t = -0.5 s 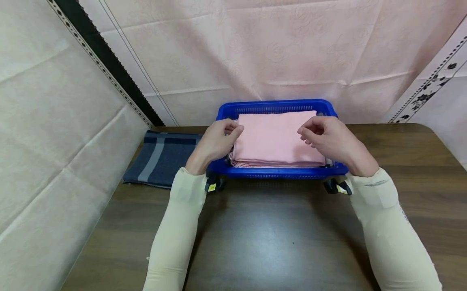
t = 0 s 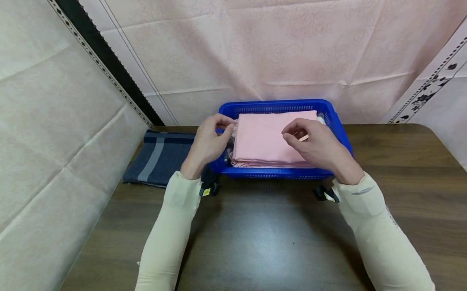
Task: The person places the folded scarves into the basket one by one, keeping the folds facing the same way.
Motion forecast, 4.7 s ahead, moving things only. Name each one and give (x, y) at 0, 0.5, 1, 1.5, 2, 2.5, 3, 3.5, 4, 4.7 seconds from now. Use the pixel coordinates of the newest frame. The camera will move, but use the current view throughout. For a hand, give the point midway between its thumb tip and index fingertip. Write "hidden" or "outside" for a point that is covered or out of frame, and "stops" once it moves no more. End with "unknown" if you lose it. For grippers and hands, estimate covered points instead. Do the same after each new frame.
left hand: (233, 125) (221, 123) (208, 125) (197, 128) (187, 131) (178, 134) (170, 135) (163, 136) (157, 138) (150, 143)
right hand: (281, 136) (270, 139) (255, 143) (244, 144) (235, 145) (222, 146) (210, 148) (195, 155) (188, 160) (180, 169)

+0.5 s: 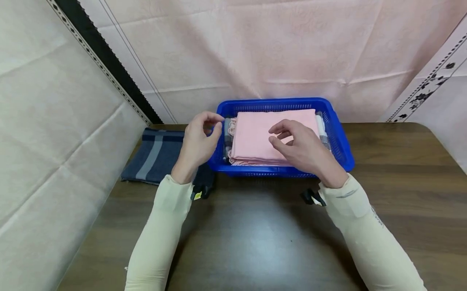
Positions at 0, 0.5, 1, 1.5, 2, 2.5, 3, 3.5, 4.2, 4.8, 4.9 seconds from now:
left hand: (220, 122) (206, 123) (196, 126) (186, 130) (177, 132) (169, 133) (161, 135) (156, 136) (149, 141) (145, 147) (145, 148)
right hand: (269, 137) (254, 141) (243, 142) (234, 143) (221, 145) (208, 147) (194, 153) (186, 158) (179, 168) (183, 171) (185, 171)

